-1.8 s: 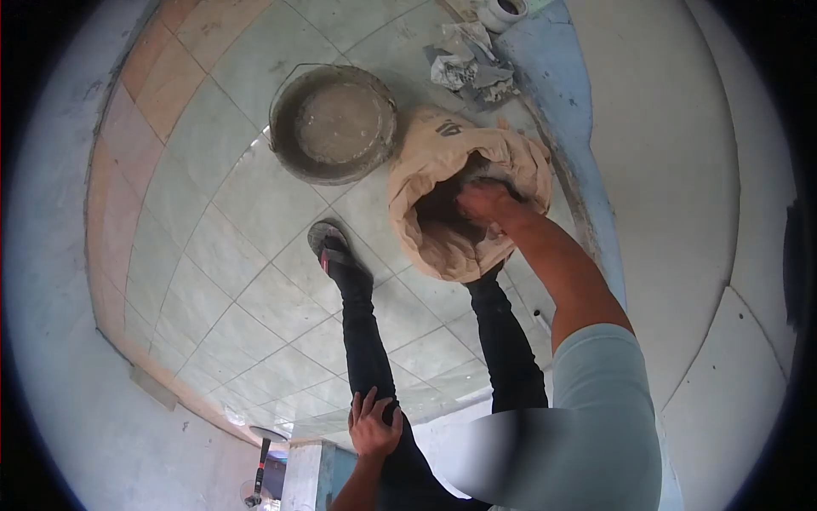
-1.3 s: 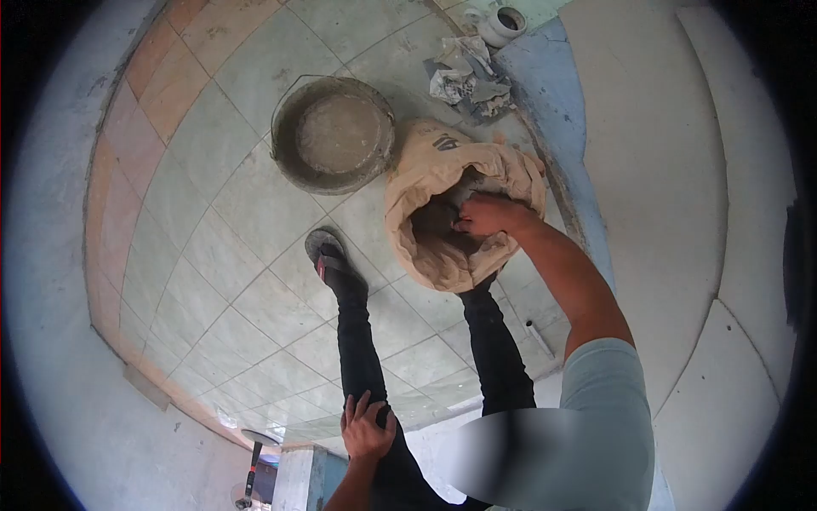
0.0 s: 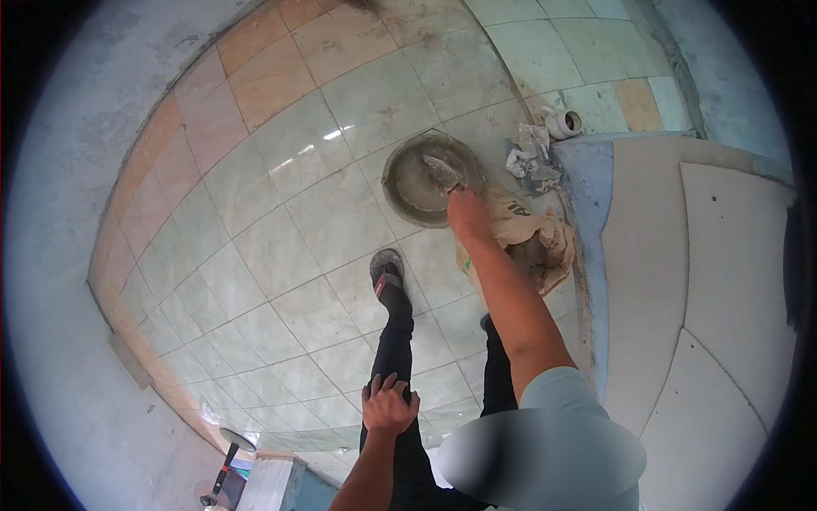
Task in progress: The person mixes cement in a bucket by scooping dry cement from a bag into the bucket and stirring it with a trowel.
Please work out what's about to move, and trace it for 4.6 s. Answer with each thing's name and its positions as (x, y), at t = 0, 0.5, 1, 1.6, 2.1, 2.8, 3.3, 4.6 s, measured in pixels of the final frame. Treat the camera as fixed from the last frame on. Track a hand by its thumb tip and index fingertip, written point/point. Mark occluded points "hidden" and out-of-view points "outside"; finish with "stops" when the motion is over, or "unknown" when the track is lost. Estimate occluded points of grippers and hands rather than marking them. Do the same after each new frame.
metal trowel with orange and black handle: (443, 175) (565, 273) hidden hidden hidden hidden hidden (534, 272)
left hand: (414, 395)/(404, 384) (438, 402)/(429, 392) (464, 419)/(456, 412) (454, 420)/(447, 413) (451, 418)/(445, 411) (445, 415)/(437, 407) (449, 415)/(442, 407) (500, 364)/(503, 346)
right hand: (453, 200)/(459, 200) (578, 303)/(580, 293) (521, 257)/(520, 257) (516, 253)/(516, 256) (529, 257)/(530, 257) (502, 250)/(503, 245) (498, 245)/(500, 240) (557, 286)/(562, 293)

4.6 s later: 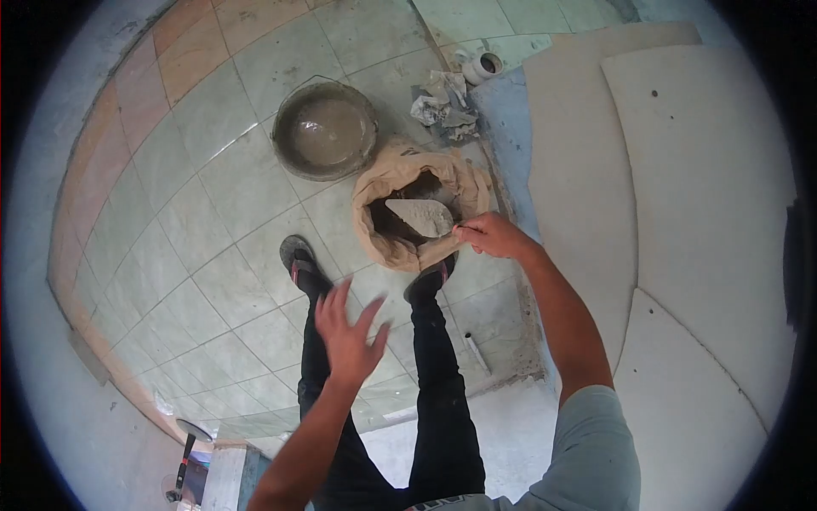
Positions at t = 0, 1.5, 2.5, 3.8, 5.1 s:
metal trowel with orange and black handle: (428, 218) (347, 126) (492, 224) hidden (393, 205)
left hand: (382, 327)/(378, 304) (398, 304)/(393, 290) (442, 239)/(434, 226) (356, 221)/(343, 188) (361, 392)/(338, 367)
right hand: (457, 234)/(468, 244) (374, 145)/(387, 151) (506, 260)/(505, 250) (412, 193)/(412, 193) (411, 208)/(425, 206)

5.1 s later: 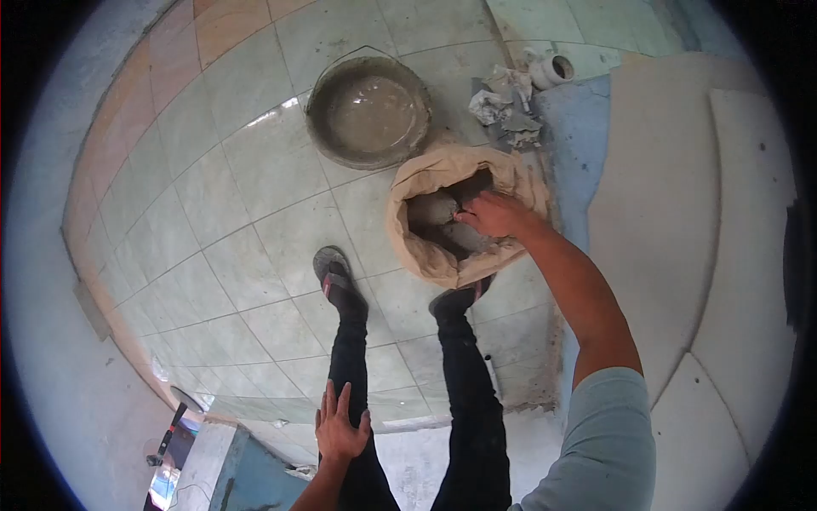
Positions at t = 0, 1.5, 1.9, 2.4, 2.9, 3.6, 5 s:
metal trowel with orange and black handle: (438, 210) (357, 115) (521, 230) (469, 215) (439, 207) (452, 224) (512, 257)
left hand: (366, 415)/(345, 385) (334, 407)/(320, 376) (356, 412)/(340, 383) (367, 416)/(352, 390) (361, 410)/(346, 383) (360, 412)/(347, 388) (485, 277)/(494, 239)
right hand: (459, 216)/(474, 216) (382, 152)/(394, 150) (541, 273)/(549, 265) (458, 204)/(459, 203) (447, 206)/(453, 206) (479, 233)/(495, 239) (539, 282)/(543, 285)

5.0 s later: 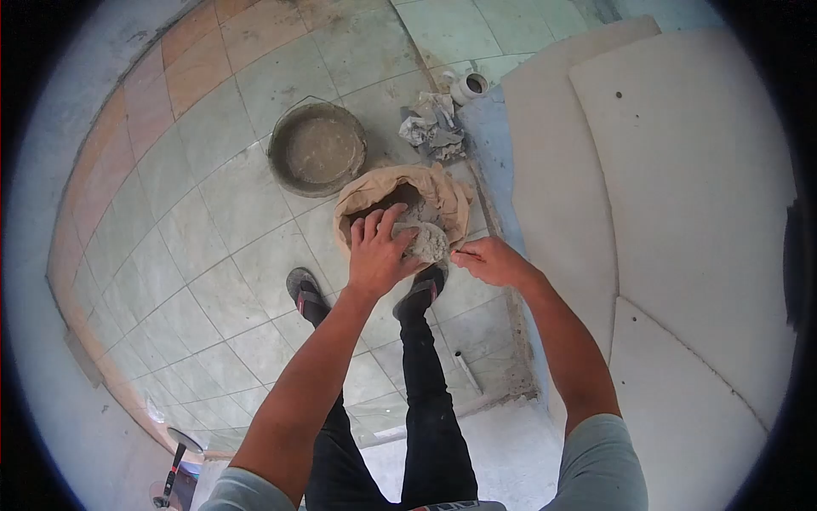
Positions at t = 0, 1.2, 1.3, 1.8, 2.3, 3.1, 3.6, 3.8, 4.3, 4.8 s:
metal trowel with orange and black handle: (431, 244) (395, 179) (359, 160) (317, 143) (444, 216) (405, 219) (389, 221) (384, 222) (384, 226) (400, 225)
left hand: (412, 262)/(413, 232) (366, 272)/(356, 267) (330, 284)/(322, 286) (233, 353)/(220, 337) (322, 377)/(292, 348) (355, 395)/(342, 369) (345, 393)/(333, 369) (344, 392)/(334, 368) (345, 391)/(335, 369) (349, 392)/(341, 371)
right hand: (455, 258)/(464, 263) (431, 201)/(447, 218) (391, 177)/(406, 193) (337, 157)/(343, 152) (460, 251)/(467, 245) (404, 212)/(408, 212) (392, 219)/(401, 215) (388, 224)/(394, 218) (387, 228)/(405, 227) (426, 235)/(440, 234)

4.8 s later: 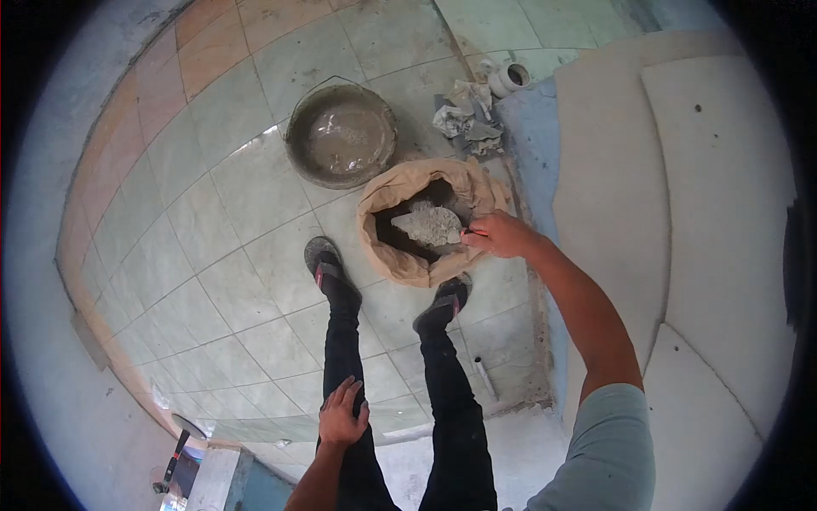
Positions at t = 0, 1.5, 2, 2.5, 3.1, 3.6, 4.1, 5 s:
metal trowel with orange and black handle: (434, 226) (319, 143) (369, 135) (460, 213) (445, 211) (436, 209) (438, 215) (422, 224)
left hand: (366, 406)/(358, 383) (326, 396)/(320, 373) (345, 398)/(338, 376) (366, 413)/(354, 392) (382, 415)/(369, 384) (375, 415)/(363, 385) stops
right hand: (463, 239)/(477, 238) (330, 160)/(343, 159) (389, 183)/(398, 174) (475, 251)/(481, 242) (433, 214)/(441, 216) (442, 211)/(448, 213) (440, 220)/(449, 223) (441, 233)/(455, 230)

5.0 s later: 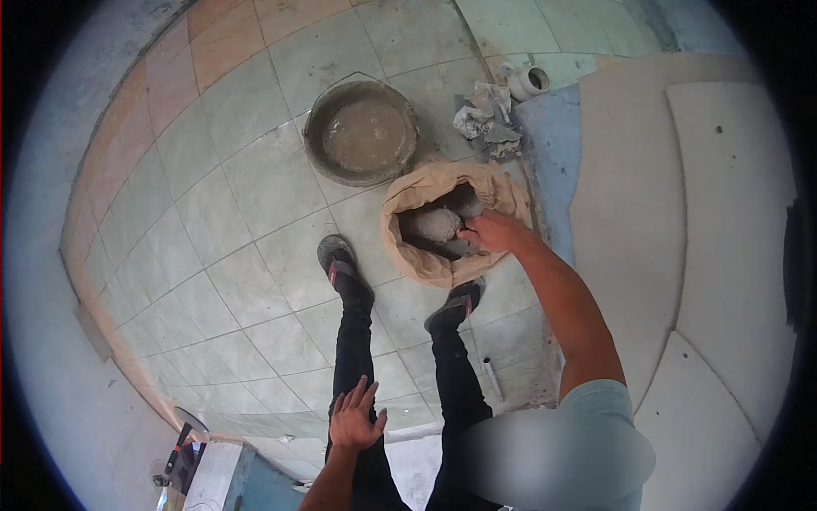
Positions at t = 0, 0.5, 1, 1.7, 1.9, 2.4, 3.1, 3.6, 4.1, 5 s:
metal trowel with orange and black handle: (442, 225) (466, 223) (363, 144) (511, 206) (481, 205) (472, 207) (463, 210) (449, 220) (445, 221) (369, 139)
left hand: (384, 413)/(374, 383) (370, 404)/(361, 374) (341, 392)/(335, 359) (374, 407)/(366, 377) (389, 411)/(381, 384) (389, 412)/(382, 387) (382, 415)/(376, 391) (383, 413)/(376, 390) (386, 412)/(378, 388) (342, 397)/(335, 368)
right hand: (461, 235)/(475, 232) (507, 243)/(520, 242) (397, 151)/(407, 148) (532, 252)/(536, 239) (493, 240)/(496, 232) (457, 214)/(468, 211) (467, 213)/(473, 216) (452, 218)/(463, 223) (464, 226)/(474, 230) (400, 155)/(420, 168)

